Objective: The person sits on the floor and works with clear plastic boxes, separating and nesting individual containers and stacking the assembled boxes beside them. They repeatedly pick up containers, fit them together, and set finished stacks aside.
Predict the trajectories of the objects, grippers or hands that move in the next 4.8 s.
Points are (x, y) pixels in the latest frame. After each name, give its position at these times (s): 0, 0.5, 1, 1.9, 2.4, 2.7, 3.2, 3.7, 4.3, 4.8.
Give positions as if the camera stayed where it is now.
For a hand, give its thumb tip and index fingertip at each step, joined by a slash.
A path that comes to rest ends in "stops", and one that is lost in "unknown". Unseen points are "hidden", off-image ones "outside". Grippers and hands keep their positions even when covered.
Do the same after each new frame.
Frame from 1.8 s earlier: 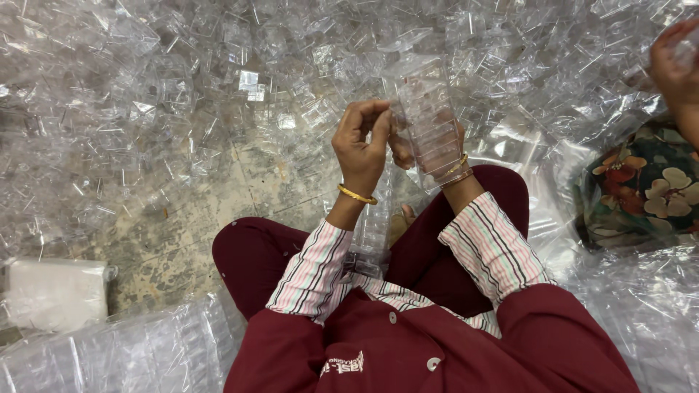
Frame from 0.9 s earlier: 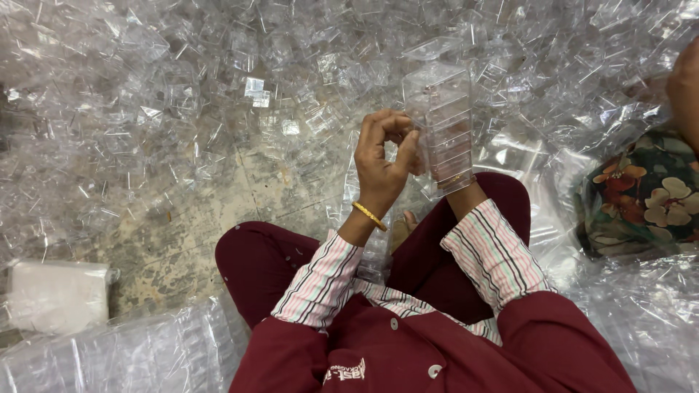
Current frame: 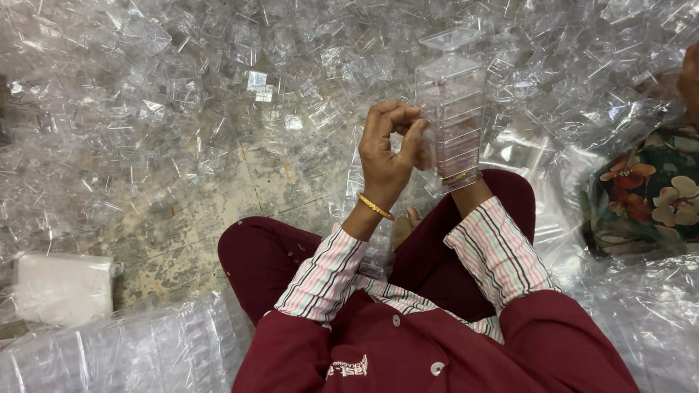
stack of clear plastic containers: (453, 118) (453, 119) (354, 128) (214, 173) (226, 175) stops
short stack of clear plastic containers: hidden hidden hidden hidden hidden hidden (370, 141) (376, 126) (373, 122) (364, 142)
left hand: (419, 124)/(413, 115) (418, 131)/(413, 127) (358, 130)/(342, 113) (226, 154)/(194, 188) (279, 147)/(239, 157) (309, 140)/(289, 117) (326, 138)/(320, 127) (330, 118)/(310, 101) (324, 148)/(310, 116) (293, 134)/(277, 105)
right hand: (463, 99)/(411, 115) (443, 102)/(416, 111) (376, 151)/(371, 111) (354, 152)/(354, 122) (324, 173)/(309, 148) (328, 148)/(353, 120) (350, 170)/(361, 121) (371, 130)/(386, 109) (374, 126)/(380, 102) (351, 155)/(355, 125)

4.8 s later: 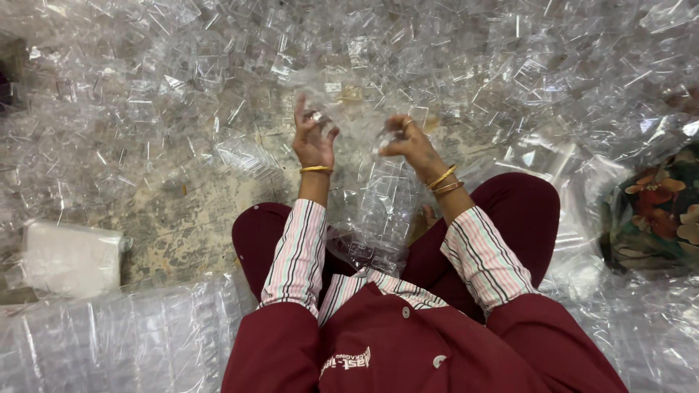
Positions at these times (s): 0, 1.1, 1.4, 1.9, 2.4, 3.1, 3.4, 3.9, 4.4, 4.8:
short stack of clear plastic containers: (391, 133) (387, 106) (383, 105) (366, 121) (372, 116) (399, 109) (367, 117) (345, 142) (350, 120) (357, 120)
single clear plastic container: hidden hidden (351, 130) (345, 109) hidden hidden hidden hidden hidden hidden
single clear plastic container: hidden hidden hidden hidden hidden (350, 183) (284, 108) hidden hidden hidden
left hand: (320, 120)/(306, 89) (364, 121)/(354, 94) (371, 145)/(362, 113) (357, 120)/(338, 91) (377, 129)/(349, 98) (365, 192)/(358, 161) (291, 108)/(265, 86) (325, 163)/(330, 117) (246, 141)/(197, 179) (263, 140)/(219, 163)
right hand: (377, 146)/(383, 116) (394, 109)/(396, 90) (391, 112)/(393, 91) (364, 131)/(374, 96) (388, 121)/(387, 94) (422, 106)/(413, 84) (381, 127)/(386, 92) (355, 181)/(348, 137) (364, 155)/(371, 108) (362, 149)/(372, 100)

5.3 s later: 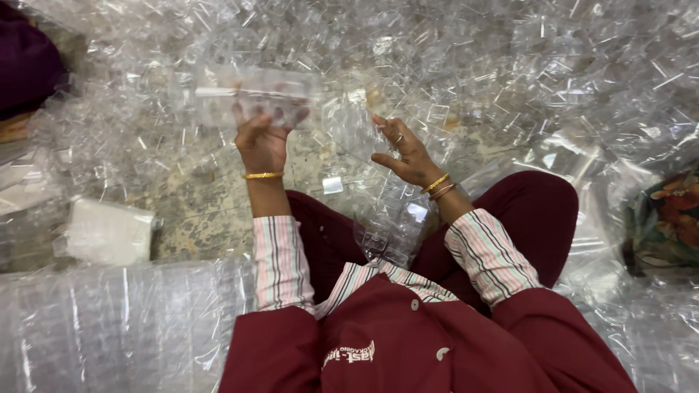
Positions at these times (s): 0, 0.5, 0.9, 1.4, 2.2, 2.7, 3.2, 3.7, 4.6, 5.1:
stack of clear plastic containers: (258, 100) (310, 142) (427, 207) (433, 260) (450, 249) (451, 248) (451, 247) (459, 255) (415, 288) (427, 318)
short stack of clear plastic containers: (358, 126) (358, 162) hidden hidden hidden hidden hidden hidden hidden hidden
left hand: (277, 117)/(255, 82) (271, 171)/(211, 102) (355, 233)/(328, 175) (369, 280)/(353, 233) (381, 277)/(367, 236) (383, 277)/(367, 236) (384, 277)/(367, 236) (390, 282)/(389, 242) (379, 293)/(348, 263) (362, 290)/(320, 294)
right hand: (373, 160)/(375, 117) (379, 188)/(383, 144) (495, 233)/(499, 193) (489, 283)/(493, 248) (497, 265)/(495, 259) (490, 257)/(503, 253) (507, 248)/(507, 253) (512, 271)/(512, 232) outside/(463, 336) (466, 390)/(504, 346)

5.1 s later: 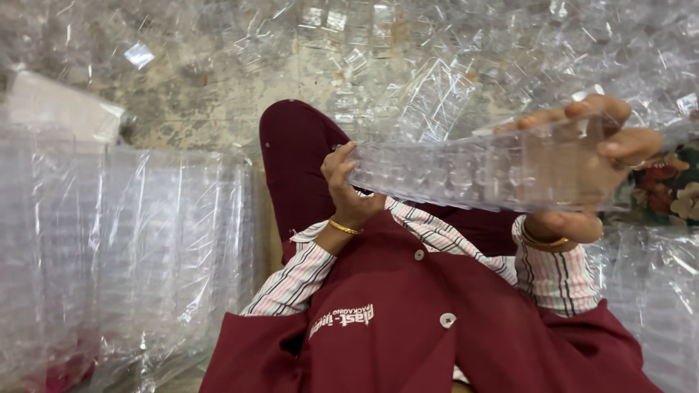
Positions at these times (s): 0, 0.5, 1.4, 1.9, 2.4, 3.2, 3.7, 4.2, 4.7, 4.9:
stack of clear plastic containers: (481, 171) (472, 163) (510, 183) (504, 189) (504, 188) (507, 190) (512, 189) stops
left hand: (386, 176)/(353, 161) (380, 180)/(357, 157) (426, 233)/(431, 213) (432, 231)/(434, 224) (431, 220)/(431, 218) (435, 236)/(431, 231) (441, 244)/(436, 229) (441, 245)/(435, 224) (442, 249)/(437, 238) (445, 228)/(441, 212)
right hand: (539, 205)/(605, 143) (527, 200)/(608, 126) (578, 164)/(621, 116) (570, 158)/(593, 125) (571, 159)/(582, 128) (573, 164)/(563, 128) (577, 164)/(565, 130) (579, 168)/(549, 137) (579, 172)/(548, 141) (582, 170)/(543, 142)

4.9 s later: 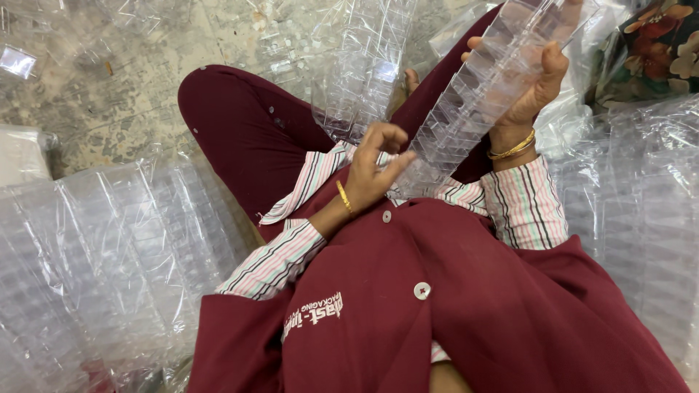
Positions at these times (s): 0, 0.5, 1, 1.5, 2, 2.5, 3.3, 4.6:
stack of clear plastic containers: (483, 96) (480, 94) (471, 96) (465, 94) (482, 85) (509, 80) (530, 67) (494, 67)
left hand: (415, 159)/(407, 143) (428, 130)/(426, 123) (436, 148)/(419, 101) (444, 156)/(422, 96) (442, 164)/(427, 98) (445, 169)/(431, 100) (440, 168)/(441, 154) (427, 156)/(426, 147)
right hand: (558, 45)/(509, 21) (551, 47)/(507, 15) (532, 49)/(541, 1) (509, 54)/outside (466, 135)/(570, 22) (470, 150)/(496, 64) (502, 130)/(608, 60) (463, 120)/(602, 23)

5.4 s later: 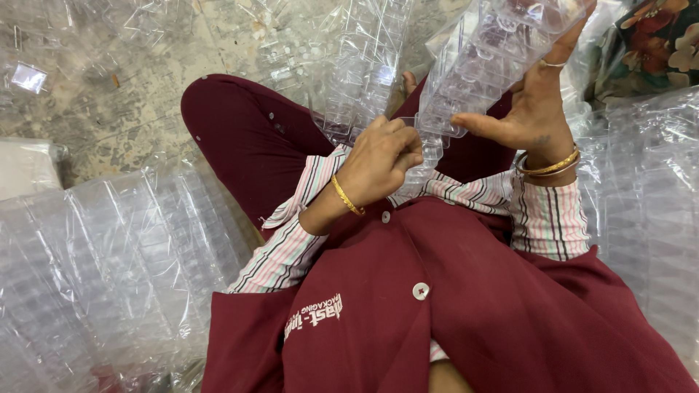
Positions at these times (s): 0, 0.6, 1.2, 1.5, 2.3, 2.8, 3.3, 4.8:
stack of clear plastic containers: (486, 68) (492, 68) (491, 68) (470, 83) (439, 94) (248, 117) (286, 163) (254, 190)
clear plastic sleeve bag: (368, 63) (368, 63) (368, 63) (368, 63) (368, 63) (368, 63) (318, 21) outside
left hand: (417, 158)/(412, 155) (418, 156)/(415, 152) (415, 143)/(414, 143) (427, 163)/(406, 123) (386, 176)/(369, 120) (301, 172)/(262, 129) (284, 189)/(242, 150) (280, 266)/(251, 226)
right hand: (461, 122)/(588, 12) (463, 124)/(596, 21) (462, 127)/(599, 23) (452, 133)/(554, 32) (413, 161)/(445, 85) (335, 110)/(325, 90) (335, 77)/(331, 78) (254, 109)/(194, 115)

